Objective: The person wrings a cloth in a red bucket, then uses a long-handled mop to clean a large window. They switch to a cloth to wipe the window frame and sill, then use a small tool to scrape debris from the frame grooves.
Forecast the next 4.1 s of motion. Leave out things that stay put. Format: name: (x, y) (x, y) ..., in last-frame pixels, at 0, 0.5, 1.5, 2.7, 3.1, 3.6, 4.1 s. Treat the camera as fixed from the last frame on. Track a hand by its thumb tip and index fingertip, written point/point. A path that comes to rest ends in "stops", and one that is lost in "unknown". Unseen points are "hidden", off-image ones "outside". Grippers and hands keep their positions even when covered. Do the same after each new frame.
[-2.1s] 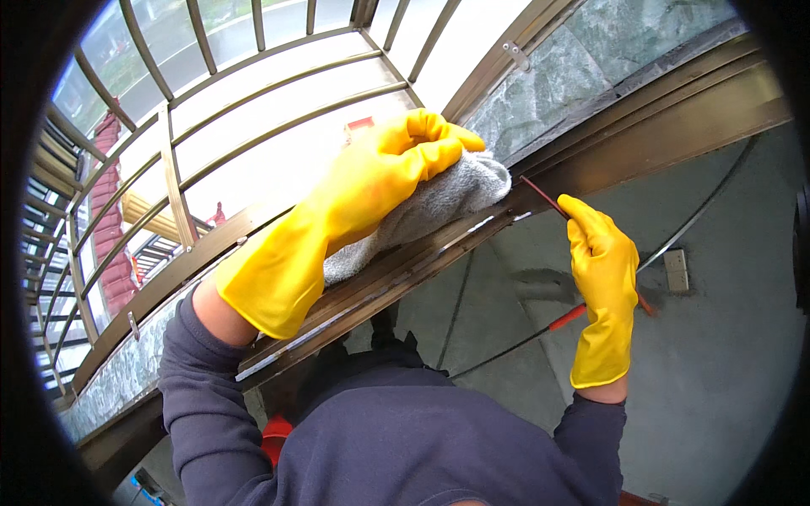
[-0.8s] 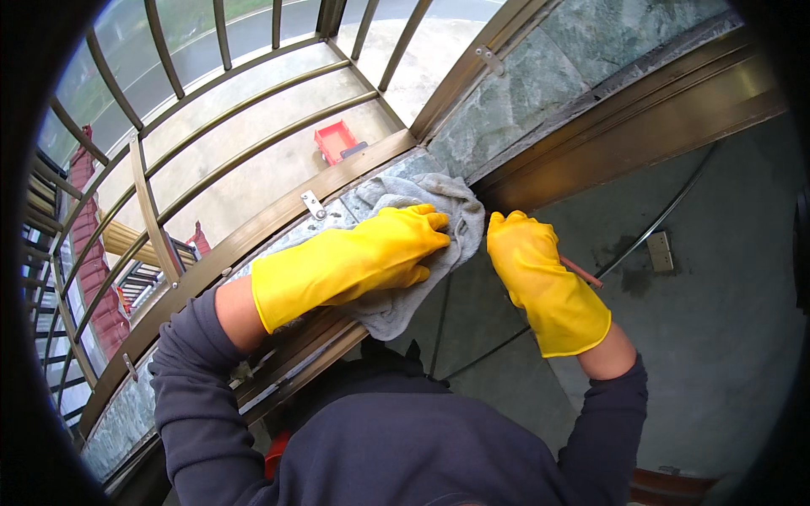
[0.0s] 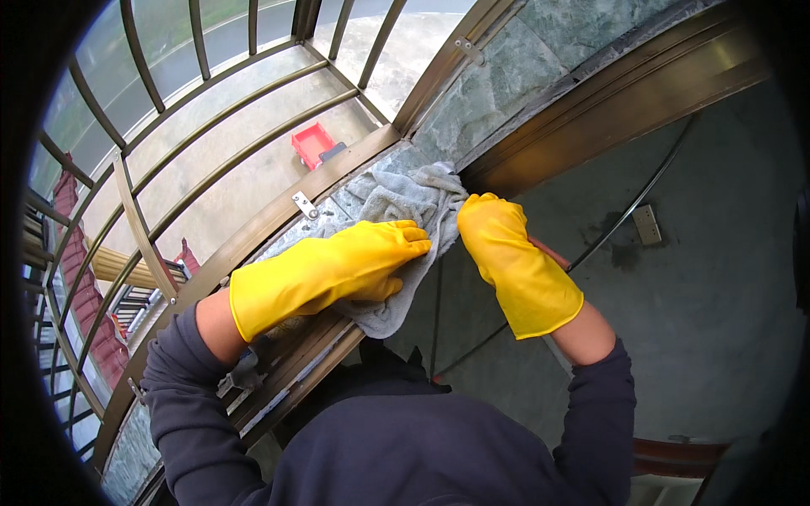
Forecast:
grey cloth: (418, 218) (422, 217) (393, 257) (394, 241) (394, 215) (399, 233) (399, 242)
thin reddish-brown stick tool: (532, 242) (537, 230) (501, 313) (518, 243) (520, 244) (537, 240) (519, 245)
left hand: (395, 283)/(427, 252) (394, 281)/(425, 252) (372, 284)/(407, 246) (371, 276)/(385, 222) (401, 263)/(413, 220) (386, 268)/(403, 229) (376, 272)/(393, 219)
right hand: (491, 268)/(475, 222) (499, 259)/(485, 232) (437, 285)/(438, 267) (497, 230)/(488, 205) (475, 238)/(471, 207) (485, 234)/(479, 203) (478, 231)/(473, 207)

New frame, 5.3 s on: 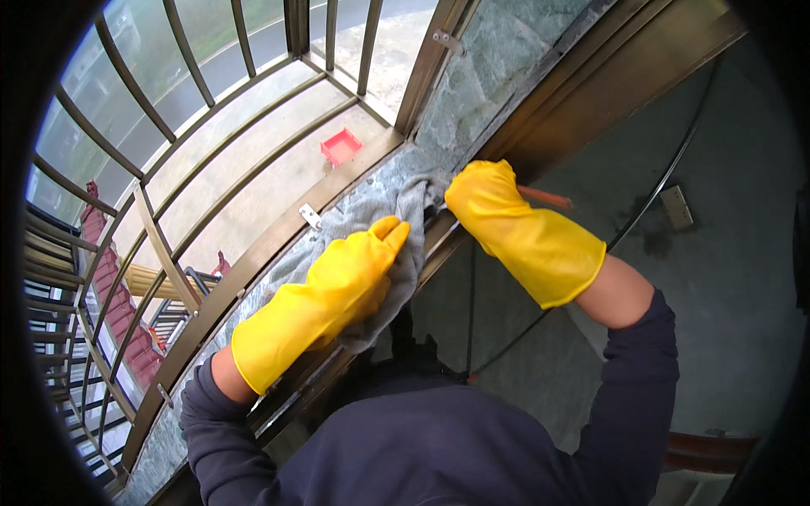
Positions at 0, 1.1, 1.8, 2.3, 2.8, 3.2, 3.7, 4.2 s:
grey cloth: (402, 253) (400, 256) (399, 263) (402, 258) (396, 260) (321, 276) (258, 228) (305, 279)
thin reddish-brown stick tool: (519, 191) (542, 140) (536, 142) (541, 163) (529, 208) (433, 300) hidden hidden
left hand: (382, 283)/(399, 231) (377, 283)/(398, 232) (378, 284)/(397, 239) (378, 282)/(398, 237) (378, 286)/(395, 232) (324, 335)/(346, 299) (282, 308)/(237, 242) (239, 366)/(212, 328)
right hand: (490, 228)/(476, 213) (502, 197)/(488, 186) (494, 182)/(492, 182) (503, 200)/(486, 188) (479, 241)/(457, 225) (357, 328)/(344, 324) (301, 200)/(285, 192) (465, 163)/(456, 139)

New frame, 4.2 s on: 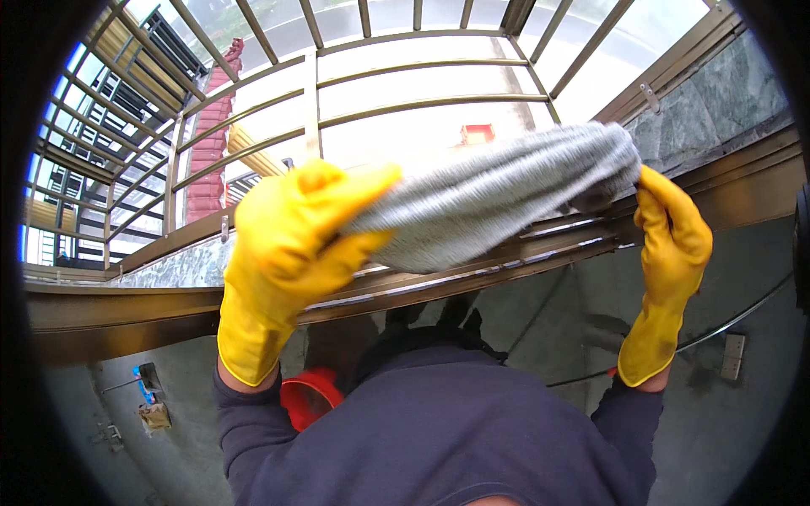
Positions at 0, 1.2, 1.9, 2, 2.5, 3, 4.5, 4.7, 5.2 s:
grey cloth: (494, 190) (432, 262) (380, 111) (450, 86) (434, 268) (394, 258) (453, 135) (445, 170) (423, 233)
thin reddish-brown stick tool: hidden (588, 285) (613, 276) (617, 274) (638, 266) (488, 262) hidden hidden (535, 258)
left hand: (369, 225)/(388, 170) (326, 289)/(363, 263) (315, 111)/(301, 85) (342, 86)/(322, 42) (328, 277)/(327, 250) (287, 299)/(311, 254) (287, 68)/(326, 39) (276, 146)/(300, 131) (357, 282)/(363, 277)
right hand: (640, 188)/(641, 167) (522, 280)/(515, 266) (480, 137)/(470, 128) (589, 104)/(578, 91) (602, 258)/(598, 249) (428, 284)/(409, 272) (613, 171)/(616, 168) (629, 199)/(631, 191) (526, 272)/(501, 247)

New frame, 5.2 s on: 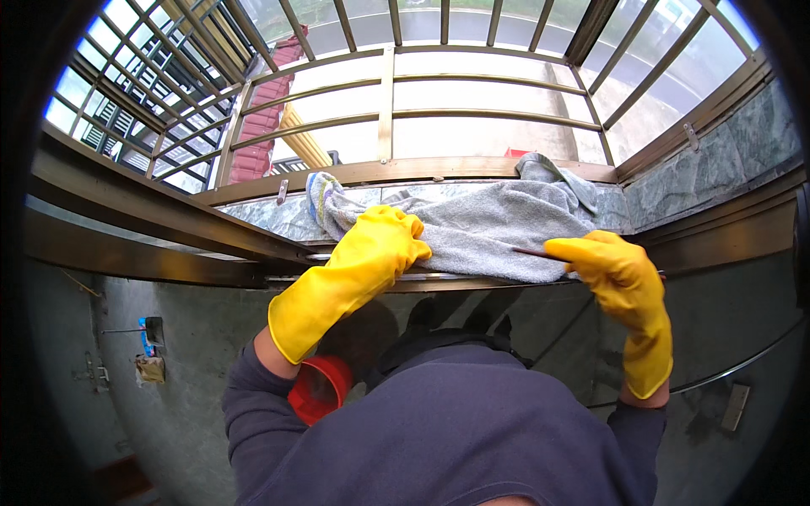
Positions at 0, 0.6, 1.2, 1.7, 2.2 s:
grey cloth: (481, 228) (480, 226) (535, 155) (512, 82) (538, 204)
thin reddish-brown stick tool: (582, 262) (593, 276) (592, 192) (633, 235) (677, 358)
left hand: (410, 263)/(417, 258) (410, 257)/(461, 240) (516, 107)/(519, 93) outside (554, 254)/(582, 240)
right hand: (572, 274)/(554, 247) (547, 276)/(528, 264) (582, 196)/(577, 180) (620, 225)/(625, 212) (677, 331)/(678, 321)

